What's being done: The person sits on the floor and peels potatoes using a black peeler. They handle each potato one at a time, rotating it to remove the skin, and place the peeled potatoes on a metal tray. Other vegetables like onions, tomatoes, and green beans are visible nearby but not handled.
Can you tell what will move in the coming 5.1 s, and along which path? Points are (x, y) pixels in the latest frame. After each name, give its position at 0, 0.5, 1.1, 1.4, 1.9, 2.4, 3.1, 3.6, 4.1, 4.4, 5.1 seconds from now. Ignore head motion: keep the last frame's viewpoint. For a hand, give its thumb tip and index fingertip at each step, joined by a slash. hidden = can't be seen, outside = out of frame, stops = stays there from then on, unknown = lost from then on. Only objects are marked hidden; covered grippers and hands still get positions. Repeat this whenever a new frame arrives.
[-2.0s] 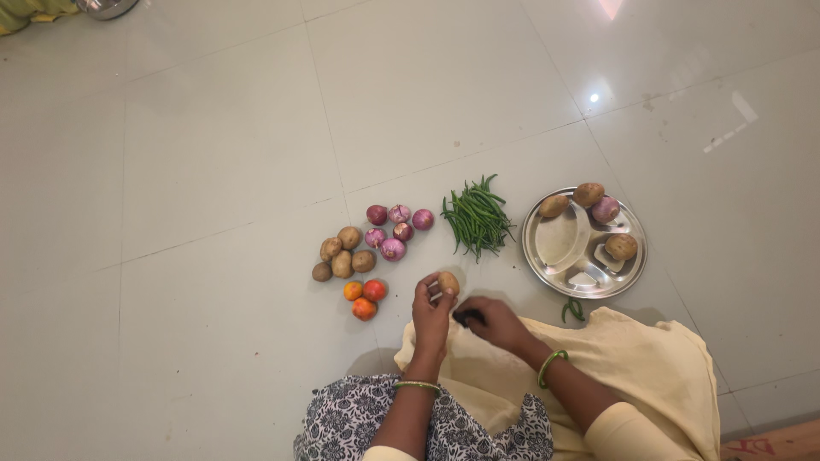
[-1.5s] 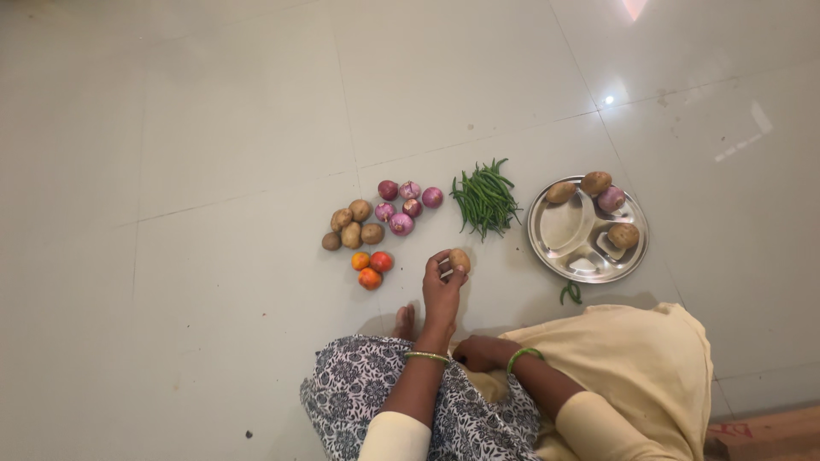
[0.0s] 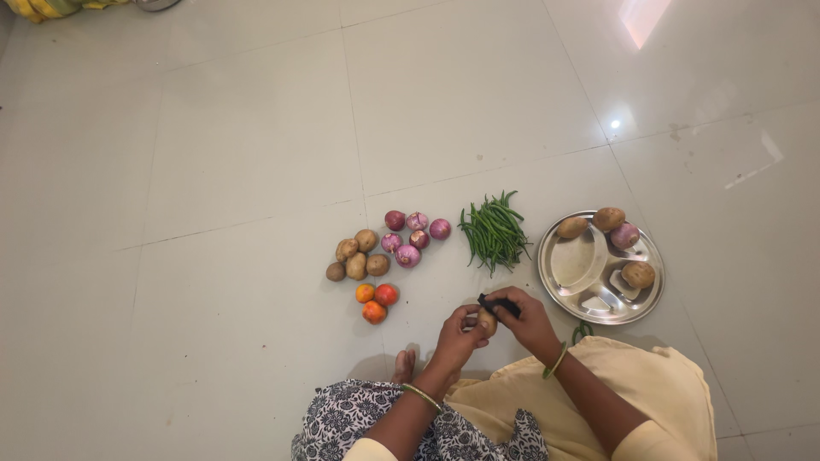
light brown potato: (484, 321) (468, 297) (477, 305) (467, 298) (477, 309) (461, 298) (469, 303) (477, 309) (466, 299) stops
black peeler: (497, 305) (484, 302) (490, 303) (485, 306) (489, 305) (481, 311) stops
left hand: (485, 323)/(482, 308) (468, 301)/(461, 288) (475, 311)/(472, 292) (466, 304)/(459, 289) (478, 315)/(474, 295) (468, 305)/(459, 290) (467, 303)/(460, 293) (478, 314)/(475, 296) (465, 304)/(457, 289) (475, 311)/(465, 292) (466, 305)/(460, 290)

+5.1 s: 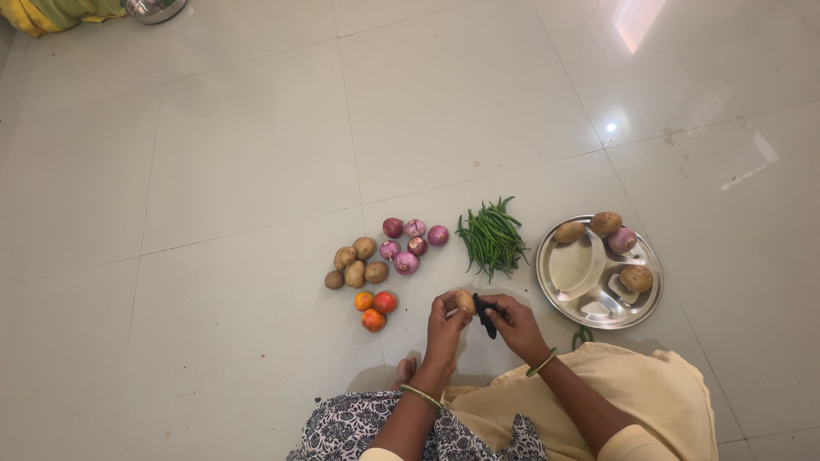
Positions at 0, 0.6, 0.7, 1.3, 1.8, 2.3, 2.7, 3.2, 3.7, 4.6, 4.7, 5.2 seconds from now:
light brown potato: (464, 302) (473, 308) (469, 303) (473, 311) (462, 301) (484, 315) (460, 296) (347, 264) (333, 278) (338, 273) stops
black peeler: (484, 315) (488, 313) (488, 314) (489, 315) (485, 322) (496, 331) (485, 337) (489, 341) (487, 341) stops
left hand: (465, 309)/(459, 293) (472, 313)/(465, 296) (469, 311)/(461, 296) (481, 317)/(475, 301) (471, 307)/(461, 293) (487, 320)/(480, 301) (464, 301)/(453, 281) (357, 270)/(336, 262) (335, 288)/(312, 261) (336, 286)/(330, 254) stops
right hand: (488, 312)/(480, 299) (491, 309)/(483, 297) (489, 311)/(481, 300) (492, 309)/(484, 298) (487, 320)/(480, 308) (494, 321)/(488, 312) (492, 335)/(482, 325) (497, 340)/(487, 330) (496, 340)/(485, 330) stops

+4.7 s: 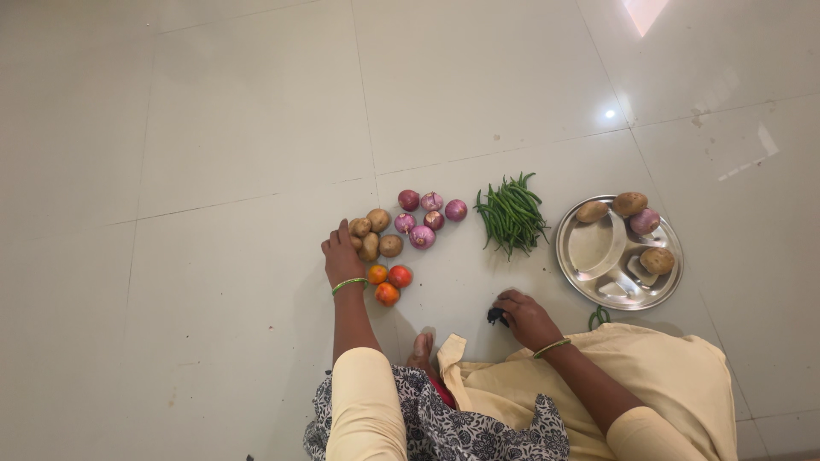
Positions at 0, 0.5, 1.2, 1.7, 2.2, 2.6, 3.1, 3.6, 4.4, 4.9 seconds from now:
black peeler: (496, 315) (497, 315) (496, 299) (629, 239) (636, 243) (638, 245) (590, 244) (501, 294) (496, 282) (494, 287)
round brown potato: (656, 260) (656, 260) (656, 260) (646, 257) (637, 254) (641, 257) (582, 250) (492, 302) (490, 295) (477, 287)
left hand: (350, 257)/(344, 222) (352, 255)/(342, 223) (366, 232)/(342, 200) (417, 274)/(400, 240) (452, 286)/(439, 254) (445, 280)/(439, 263) (486, 280)/(488, 275) (476, 283)/(483, 282) (473, 282)/(480, 278) (481, 290)/(474, 270)
right hand: (505, 315)/(495, 305) (506, 314)/(496, 304) (510, 301)/(494, 289) (613, 241)/(620, 234) (624, 260)/(638, 238) (636, 265)/(645, 240) (573, 265)/(578, 238) (493, 300)/(491, 280) (500, 283)/(494, 281) (495, 295)/(490, 279)

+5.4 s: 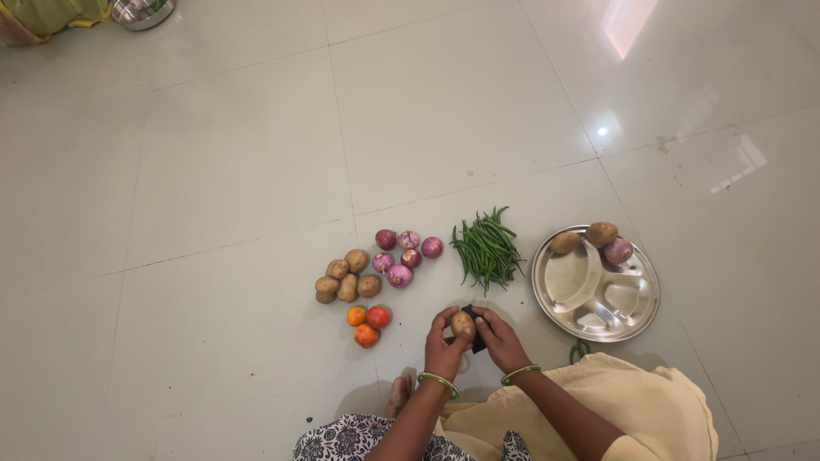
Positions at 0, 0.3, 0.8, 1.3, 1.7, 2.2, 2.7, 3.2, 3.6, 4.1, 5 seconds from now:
black peeler: (475, 329) (478, 327) (478, 327) (481, 323) (481, 332) (481, 325) (479, 332) (470, 316) (470, 308) (462, 317) (458, 319)
left hand: (468, 329)/(457, 309) (456, 317)/(452, 298) (468, 326)/(461, 303) (469, 325)/(455, 302) (474, 328)/(459, 305) (471, 331)/(456, 309) (469, 326)/(454, 308) (465, 324)/(454, 310) (463, 319)/(459, 309) stops
right hand: (479, 320)/(472, 312) (476, 326)/(475, 311) (481, 321)/(475, 307) (482, 321)/(481, 307) (484, 325)/(479, 312) (482, 325)/(478, 310) (482, 325)/(477, 311) (472, 332)/(465, 306) (477, 319)/(469, 300) (479, 339)/(474, 297) (478, 323)/(490, 290)

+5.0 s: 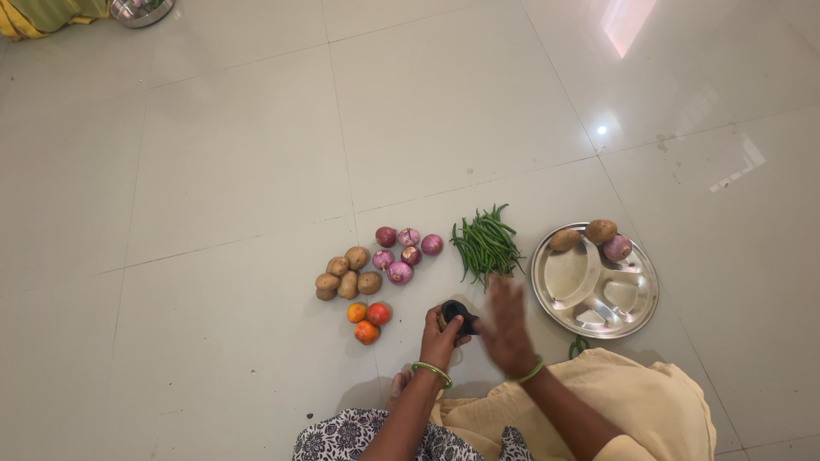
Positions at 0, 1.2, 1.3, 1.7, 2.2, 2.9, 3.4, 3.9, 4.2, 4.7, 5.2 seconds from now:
black peeler: (459, 318) (474, 308) (476, 308) (462, 317) (472, 320) (465, 315) (470, 319) (469, 318) (463, 317) (477, 318) (462, 318)
round brown potato: hidden (476, 330) (480, 328) (465, 332) (485, 335) (461, 323) (482, 333) (460, 317) (464, 330) (470, 318) (460, 329)
left hand: (459, 317)/(450, 307) (472, 334)/(474, 308) (477, 334)/(474, 309) (469, 324)/(459, 313) (485, 331)/(479, 321) (471, 321)/(453, 313) (479, 326)/(476, 324) (468, 319)/(455, 311) (475, 325)/(464, 318) (476, 325)/(461, 308) (473, 328)/(459, 317)
right hand: (478, 322)/(491, 289) (485, 302)/(466, 301) (489, 300)/(468, 301) (475, 321)/(461, 306) (491, 304)/(462, 311) (476, 321)/(461, 302) (490, 303)/(461, 314) (479, 316)/(464, 302) (479, 316)/(459, 308) (491, 305)/(465, 301) (476, 323)/(458, 309)

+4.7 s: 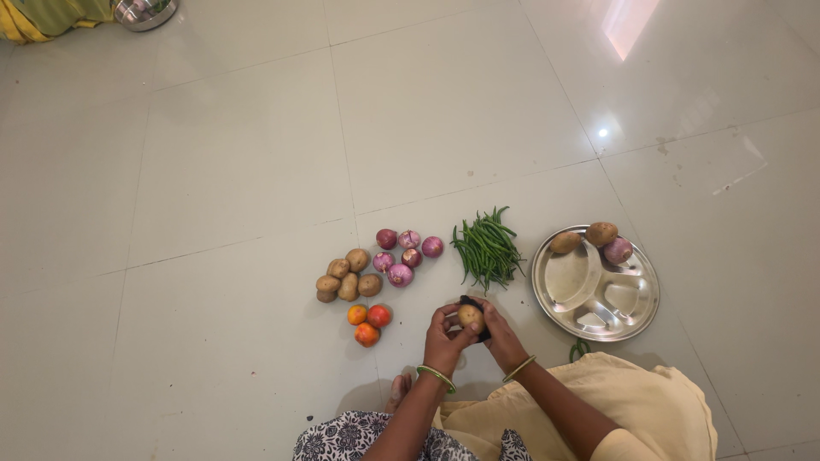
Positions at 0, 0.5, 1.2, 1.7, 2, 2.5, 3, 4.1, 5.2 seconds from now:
black peeler: (477, 318) (461, 317) (472, 310) (460, 318) (468, 315) (465, 315) (468, 315) stops
right hand: (491, 305)/(465, 301) (476, 322)/(458, 309) (485, 307)/(464, 302) (477, 316)/(457, 310) (492, 301)/(460, 308) (475, 320)/(460, 302) (491, 304)/(460, 311) (486, 305)/(463, 311) (486, 309)/(466, 302)

